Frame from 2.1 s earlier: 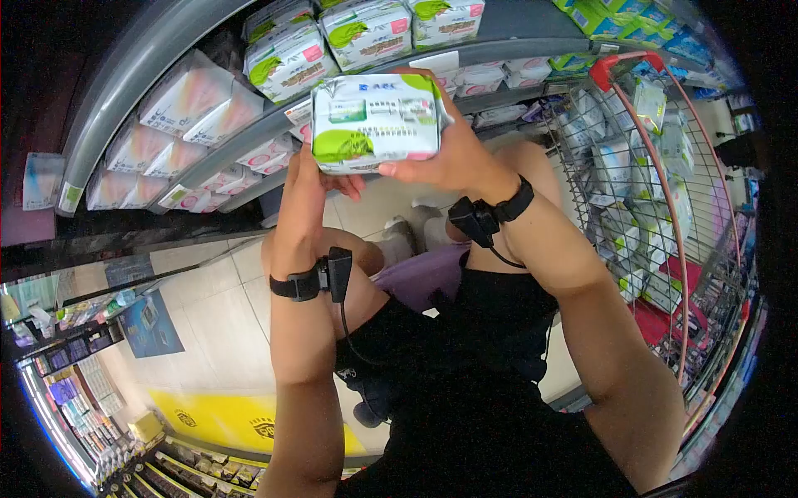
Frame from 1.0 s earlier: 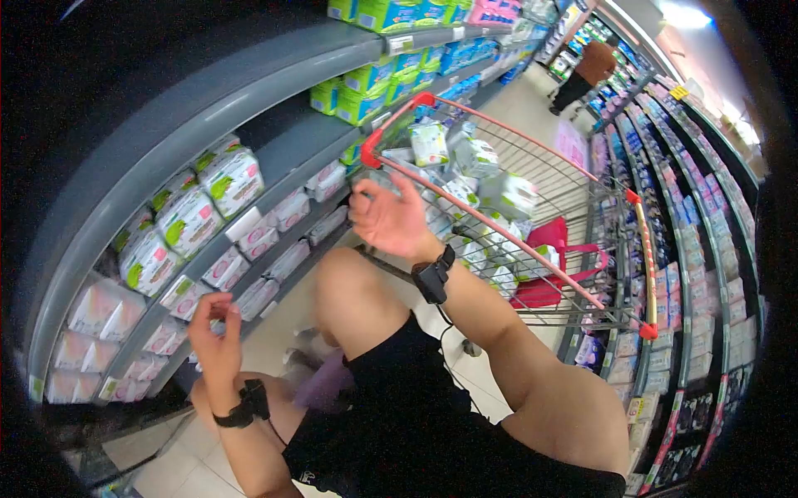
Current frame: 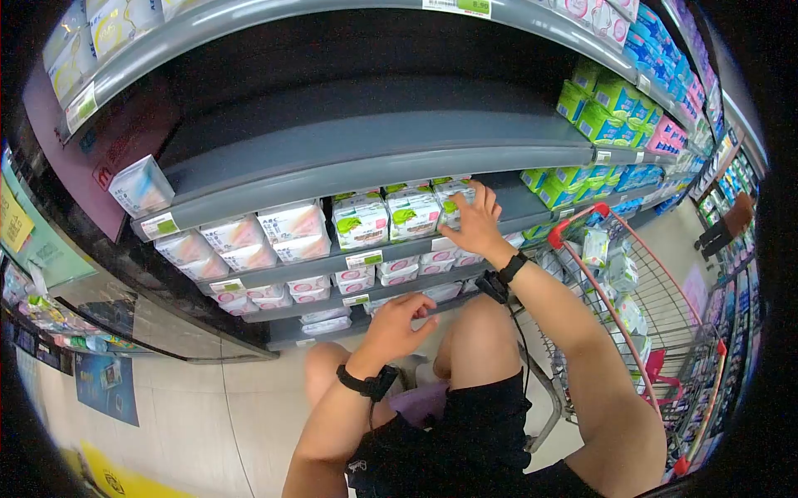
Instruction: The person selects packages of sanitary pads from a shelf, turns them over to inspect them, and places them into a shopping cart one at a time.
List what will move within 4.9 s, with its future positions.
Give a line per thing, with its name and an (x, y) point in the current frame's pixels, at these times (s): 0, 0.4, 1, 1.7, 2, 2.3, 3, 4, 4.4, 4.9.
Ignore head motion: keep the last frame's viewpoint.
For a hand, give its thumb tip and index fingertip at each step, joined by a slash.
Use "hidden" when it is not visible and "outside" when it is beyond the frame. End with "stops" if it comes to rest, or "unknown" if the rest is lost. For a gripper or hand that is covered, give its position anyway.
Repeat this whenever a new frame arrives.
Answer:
white and green sanitary pad package: (456, 204) (455, 201) (477, 224) (442, 265) (433, 263) (432, 263) (440, 265) (377, 283) (381, 293) (373, 286)
left hand: (435, 319)/(430, 307) (431, 327)/(431, 307) (404, 329)/(425, 315) (407, 426)/(434, 392) (405, 432)/(433, 391) (413, 436)/(444, 390) (475, 392)/(482, 324) (377, 269)/(361, 247) (383, 282)/(368, 259) (353, 271)/(363, 260)
right hand: (445, 228)/(456, 199) (446, 219)/(461, 197) (495, 239)/(486, 223) (467, 266)/(464, 248) (459, 264)/(457, 247) (458, 265)/(458, 248) (462, 266)/(460, 250) (446, 266)/(445, 251) (439, 271)/(431, 260) (433, 286)/(432, 257)

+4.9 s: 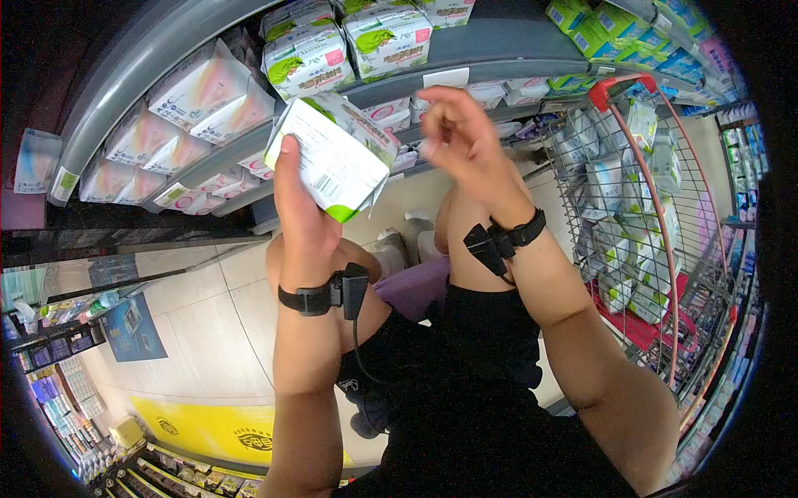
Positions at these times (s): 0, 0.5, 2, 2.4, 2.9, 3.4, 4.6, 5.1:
white and green sanitary pad package: (332, 154) (421, 124) (418, 120) (435, 125) (423, 123) (431, 121) (304, 121) (333, 133)
left hand: (285, 141)/(307, 119) (434, 192)/(366, 106) (377, 239)/(361, 173) (381, 243)/(367, 188) (376, 245)/(363, 209) (367, 242)/(356, 222) (358, 164)/(267, 110) (378, 174)/(268, 117)
right hand: (422, 150)/(419, 101) (442, 168)/(452, 90) (427, 152)/(449, 80) (440, 157)/(458, 88) (429, 154)/(455, 84) (434, 152)/(458, 94) (344, 146)/(327, 59) (402, 71)/(332, 69)

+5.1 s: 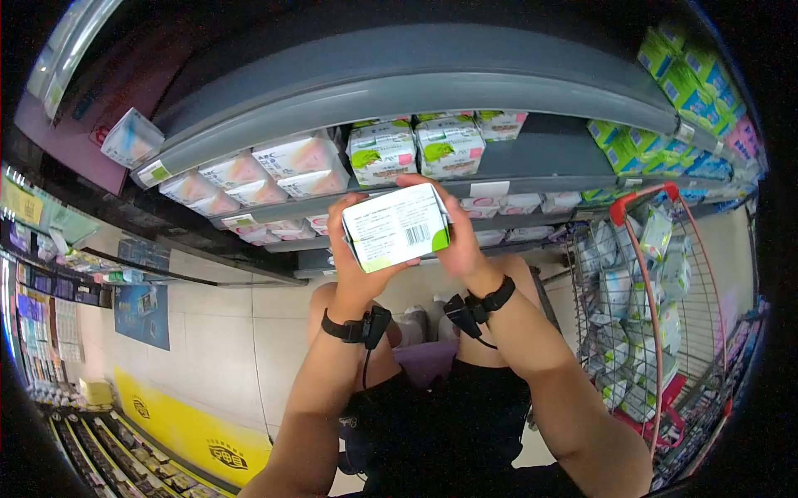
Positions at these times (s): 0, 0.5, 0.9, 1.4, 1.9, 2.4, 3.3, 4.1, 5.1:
white and green sanitary pad package: (395, 227) (386, 221) (415, 228) (421, 231) stops
left hand: (420, 263)/(351, 200) (416, 262)/(342, 201) (437, 268)/(370, 198) (439, 269)/(373, 199) (436, 261)/(373, 197) (431, 256)/(375, 199) (439, 260)/(378, 200) (440, 261)/(381, 201) unknown
right hand: (452, 195)/(404, 176) (479, 199)/(481, 189) (486, 204)/(490, 194) (481, 203)/(471, 196) (460, 215)/(452, 207) (462, 211)/(453, 209) (460, 219)/(455, 213) stops

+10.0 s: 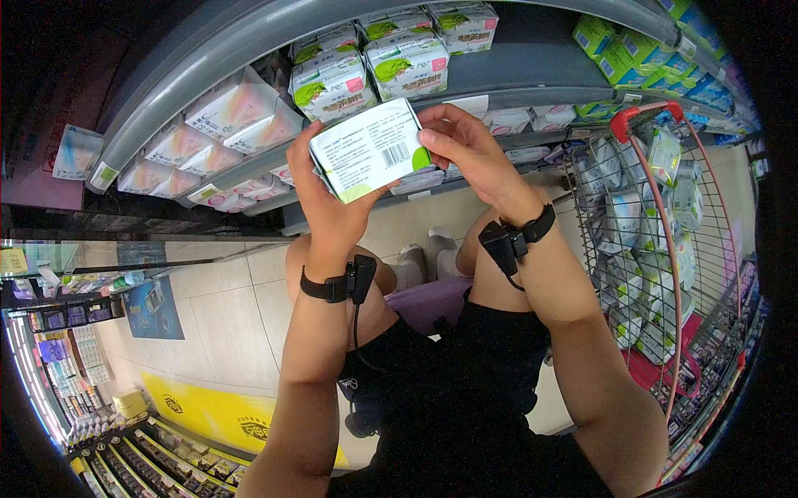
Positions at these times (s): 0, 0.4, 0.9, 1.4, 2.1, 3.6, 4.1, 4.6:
right hand: (419, 136)/(416, 127) (419, 137)/(417, 126) (422, 144)/(424, 125) (420, 142)/(422, 125) (427, 139)/(431, 120) (430, 136)/(429, 127) (426, 139)/(424, 128) (429, 137)/(432, 125)

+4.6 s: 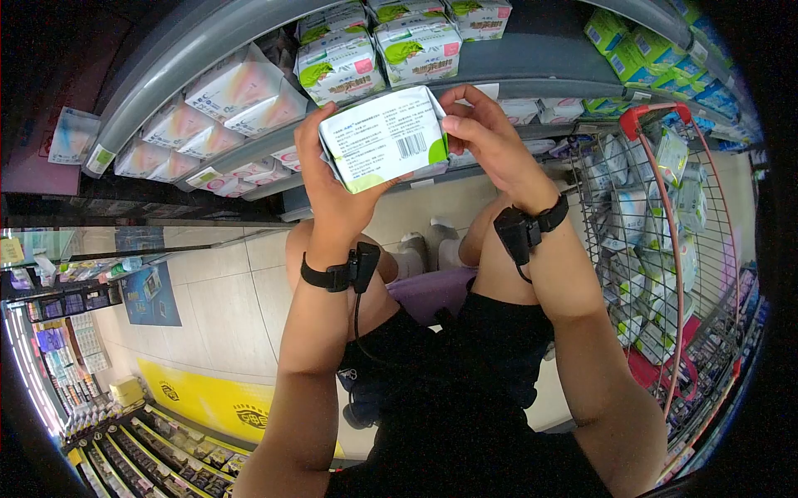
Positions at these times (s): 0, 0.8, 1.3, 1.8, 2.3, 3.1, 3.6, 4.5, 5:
white and green sanitary pad package: (384, 139) (381, 138) (381, 137) (386, 139) (384, 134) (382, 147) (402, 132) (424, 136) (378, 150)
left hand: (403, 172)/(326, 108) (408, 172)/(328, 110) (409, 171)/(329, 109) (405, 173)/(336, 107) (417, 180)/(349, 110) (350, 148)/(328, 110) (387, 166)/(341, 106) (401, 181)/(349, 128) (333, 139)/(341, 122)
right hand: (441, 121)/(444, 110) (444, 113)/(434, 115) (437, 121)/(432, 114) (439, 122)/(433, 114) (433, 130)/(422, 98) (425, 137)/(418, 91) (427, 175)/(421, 96) (463, 104)/(425, 126) (429, 128)/(411, 88)

